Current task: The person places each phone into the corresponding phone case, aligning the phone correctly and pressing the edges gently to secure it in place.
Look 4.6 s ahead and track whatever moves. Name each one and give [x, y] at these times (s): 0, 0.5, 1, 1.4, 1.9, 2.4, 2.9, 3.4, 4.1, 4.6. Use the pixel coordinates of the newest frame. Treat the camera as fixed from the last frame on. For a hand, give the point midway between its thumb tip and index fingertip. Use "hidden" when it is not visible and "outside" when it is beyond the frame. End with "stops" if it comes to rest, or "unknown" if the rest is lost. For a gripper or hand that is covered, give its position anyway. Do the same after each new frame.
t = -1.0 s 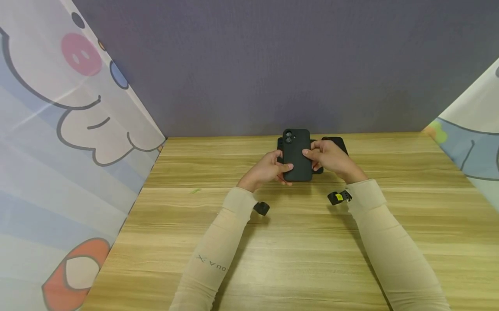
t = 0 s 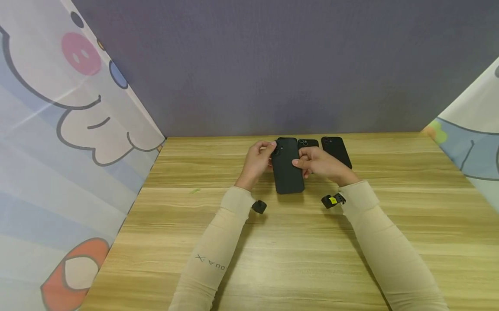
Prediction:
phone in black case: [288, 167] [288, 168] [287, 168] [287, 169] [286, 168] [287, 168] [286, 168] [284, 165] [288, 155] [288, 154]
left hand: [276, 143] [277, 145] [275, 145] [274, 146] [275, 145] [275, 146] [273, 145] [271, 144] [282, 152] [283, 157]

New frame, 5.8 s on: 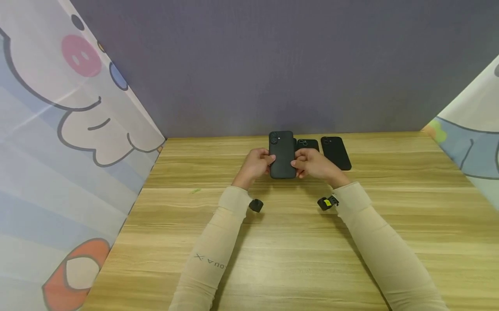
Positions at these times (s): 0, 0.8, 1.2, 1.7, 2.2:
phone in black case: [282, 155] [269, 156] [264, 155] stops
left hand: [276, 157] [260, 156] [256, 155] [253, 157] [252, 158]
right hand: [293, 160] [278, 155] [272, 155] [267, 159] [264, 166]

